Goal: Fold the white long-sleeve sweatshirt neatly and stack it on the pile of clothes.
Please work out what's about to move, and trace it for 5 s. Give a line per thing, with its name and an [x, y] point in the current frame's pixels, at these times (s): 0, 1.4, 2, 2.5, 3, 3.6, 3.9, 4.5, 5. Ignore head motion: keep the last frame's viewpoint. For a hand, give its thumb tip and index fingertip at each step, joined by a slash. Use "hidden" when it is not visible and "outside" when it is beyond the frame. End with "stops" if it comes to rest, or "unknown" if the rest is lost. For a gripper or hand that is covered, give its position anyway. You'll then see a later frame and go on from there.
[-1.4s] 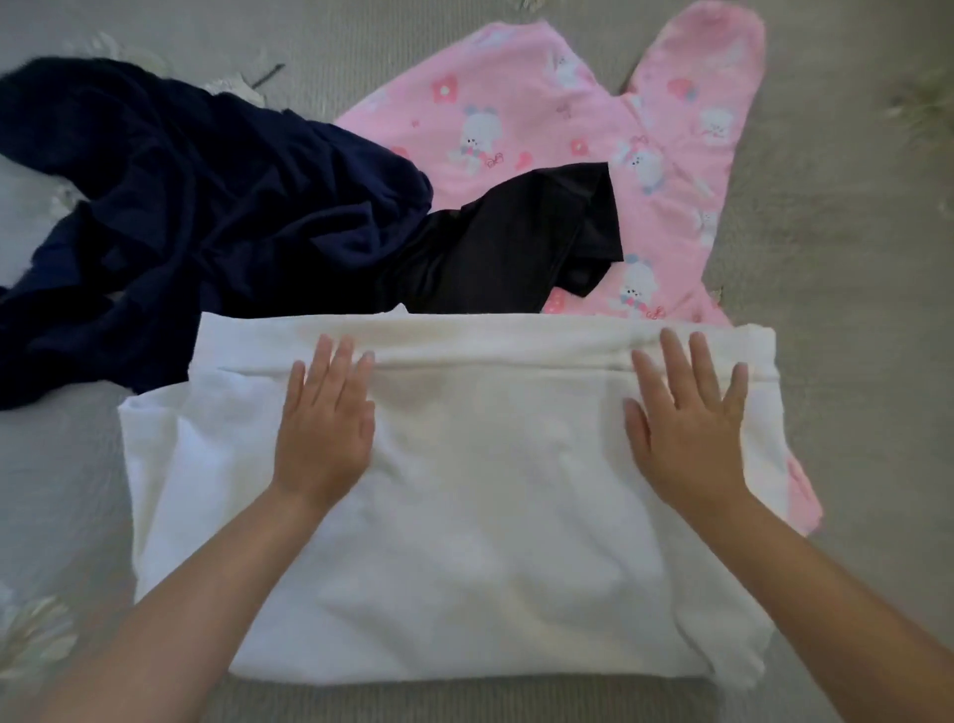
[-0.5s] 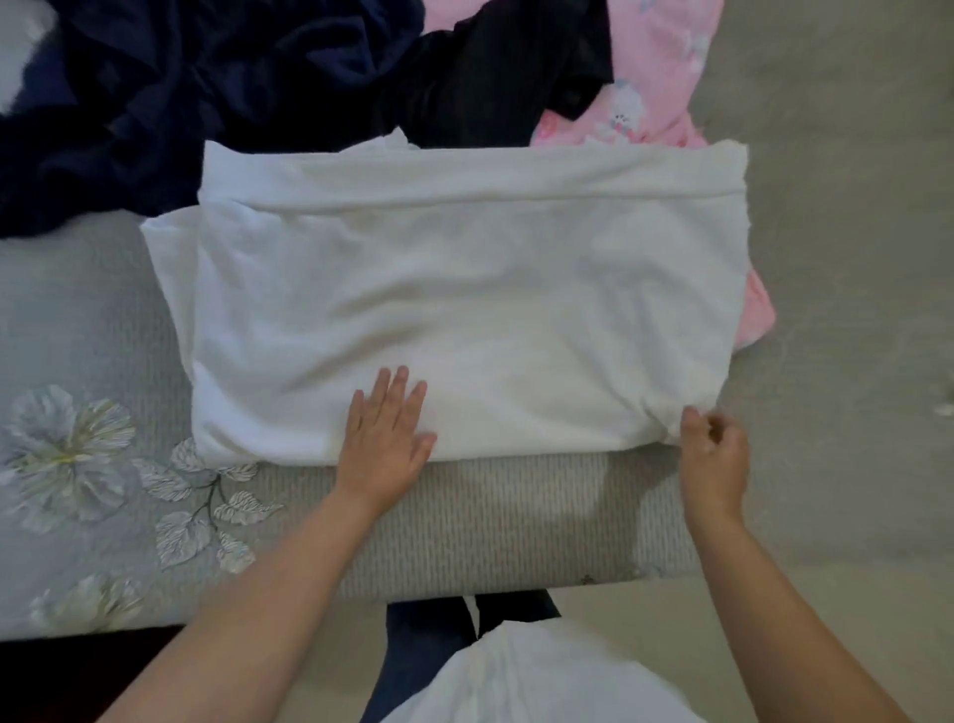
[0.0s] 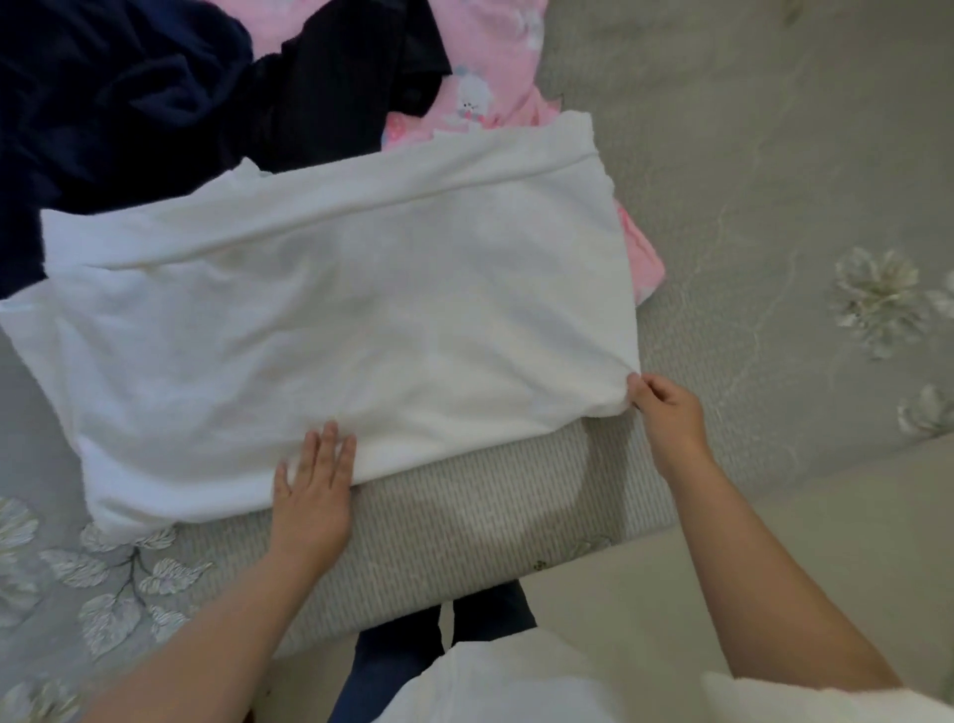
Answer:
white long-sleeve sweatshirt: [350, 328] [374, 318] [295, 344] [422, 334] [481, 344] [195, 380] [168, 371] [173, 350] [202, 367]
left hand: [346, 477]/[341, 424] [113, 514]/[134, 522] [180, 527]/[161, 459] [528, 240]/[567, 204] [576, 182]/[587, 186] [31, 268]/[61, 255] outside/[37, 303] [88, 432]/[139, 362] [137, 363]/[179, 352]
right hand: [627, 381]/[626, 397] [435, 457]/[438, 411] [502, 438]/[519, 404] [579, 356]/[602, 350] [583, 372]/[602, 387] [149, 582]/[152, 527] [62, 546]/[135, 500] [106, 546]/[192, 478] [281, 493]/[302, 424]

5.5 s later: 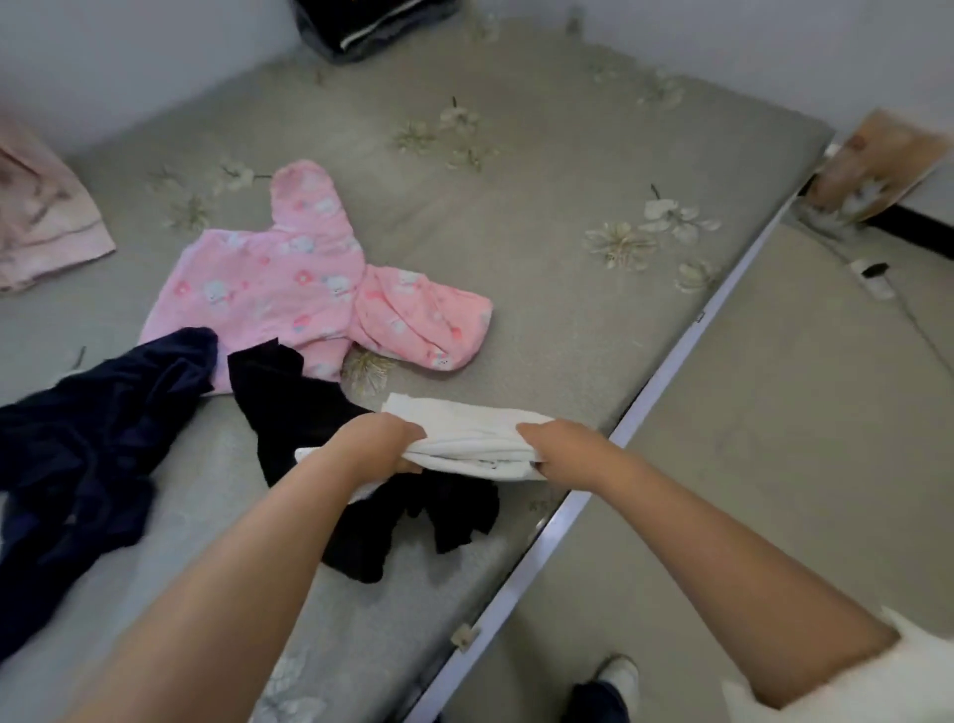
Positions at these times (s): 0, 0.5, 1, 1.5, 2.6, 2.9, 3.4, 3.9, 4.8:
white long-sleeve sweatshirt: [462, 435] [483, 453] [561, 312] outside outside outside outside outside outside
black short-sleeve T-shirt: [335, 432] [348, 478] [393, 473] stops
left hand: [421, 460]/[413, 443] [451, 482]/[445, 469] [463, 268]/[488, 246] outside outside outside outside outside outside
right hand: [531, 458]/[519, 430] [558, 490]/[546, 478] [661, 269]/[633, 246] outside outside outside outside outside outside

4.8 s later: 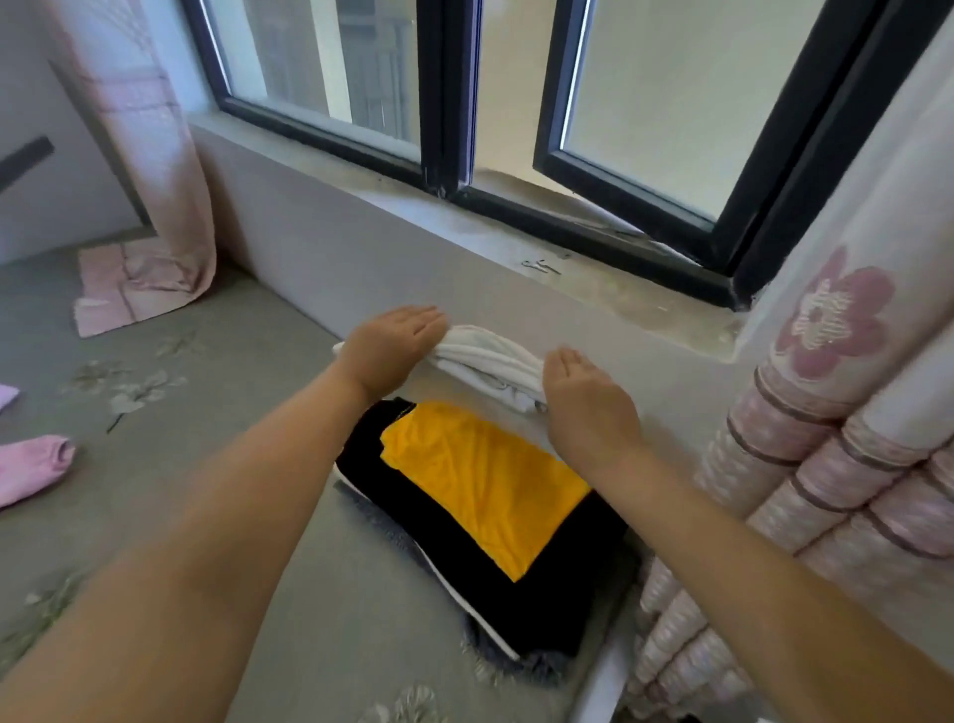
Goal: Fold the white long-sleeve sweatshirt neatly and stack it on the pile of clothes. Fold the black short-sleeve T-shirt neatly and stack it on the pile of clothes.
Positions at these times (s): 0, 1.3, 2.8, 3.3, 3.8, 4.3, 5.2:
white long-sleeve sweatshirt: [480, 376] [439, 480] stops
left hand: [399, 356]/[426, 330] outside unknown
right hand: [544, 390]/[548, 345] outside unknown

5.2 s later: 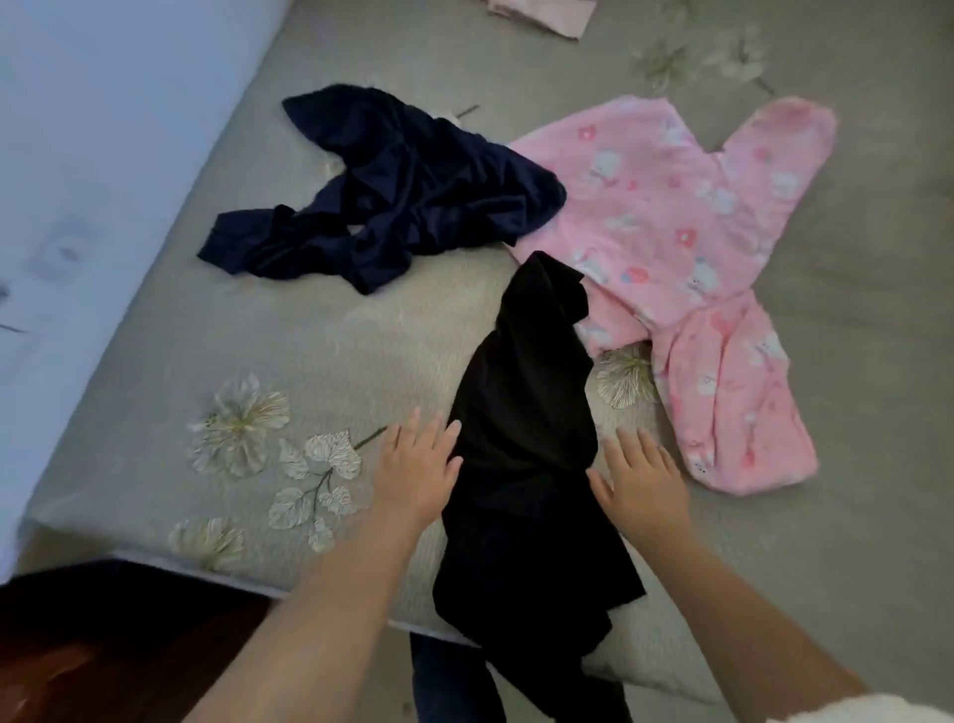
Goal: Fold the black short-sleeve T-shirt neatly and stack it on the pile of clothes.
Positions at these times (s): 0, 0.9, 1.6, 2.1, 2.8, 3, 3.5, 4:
black short-sleeve T-shirt: [529, 477] [531, 486] [456, 459] [460, 438] hidden hidden hidden outside
left hand: [456, 447]/[452, 407] [464, 437]/[474, 437] [350, 375]/[340, 373] [380, 309]/[387, 314] unknown
right hand: [589, 472]/[609, 466] [611, 436]/[601, 435] [512, 333]/[521, 318] [551, 285]/[553, 279] unknown

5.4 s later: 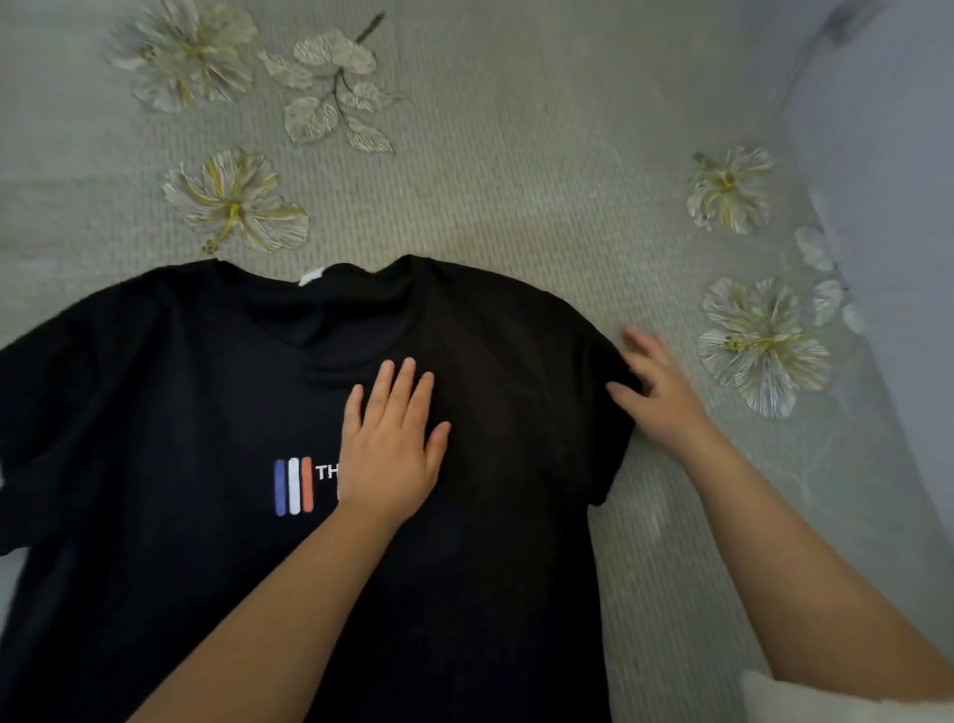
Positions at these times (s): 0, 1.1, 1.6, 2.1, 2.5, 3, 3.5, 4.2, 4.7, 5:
black short-sleeve T-shirt: [388, 559] [395, 567] [346, 552] [401, 565] [423, 567] [340, 586] [212, 635] [75, 643] [181, 655] [208, 638]
left hand: [440, 422]/[421, 376] [450, 445]/[425, 411] [346, 443]/[331, 392] [587, 306]/[547, 287] [570, 277]/[568, 245] [247, 459]/[240, 418] [24, 494]/[29, 499] outside [124, 611]/[109, 540] [86, 559]/[71, 512]
right hand: [609, 386]/[605, 353] [708, 353]/[712, 349] [573, 490]/[591, 443] [571, 498]/[557, 454] [554, 493]/[561, 452] [498, 529]/[503, 490] [109, 401]/[124, 375] outside [255, 352]/[173, 379] [168, 316]/[190, 285]

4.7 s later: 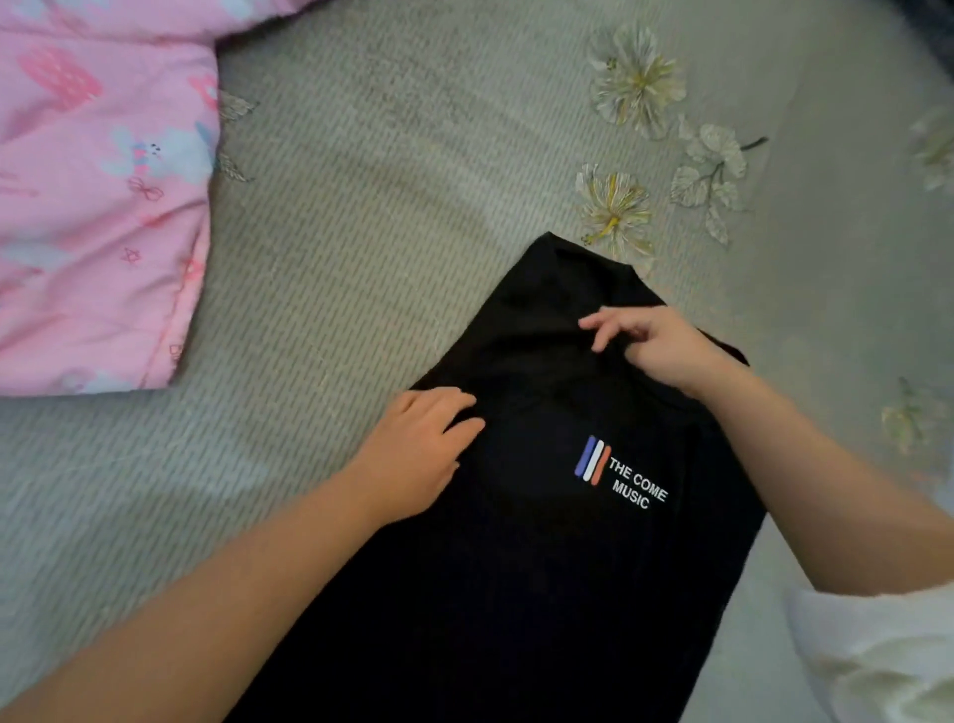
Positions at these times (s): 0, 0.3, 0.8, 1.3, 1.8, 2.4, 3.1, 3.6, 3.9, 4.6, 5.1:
black short-sleeve T-shirt: [514, 544] [513, 538] [473, 519] [503, 548] [521, 587] [535, 600] [530, 618] [501, 667] outside [556, 539] [535, 494]
left hand: [438, 478]/[464, 426] [416, 422]/[431, 384] [382, 376]/[394, 364] [391, 543]/[388, 489] outside outside outside outside outside [427, 413]/[428, 401] [479, 276]/[484, 288]
right hand: [632, 360]/[590, 352] [568, 289]/[578, 269] [508, 224]/[513, 198] [588, 527]/[611, 499] outside outside outside outside outside [821, 623]/[806, 614] [783, 476]/[772, 479]

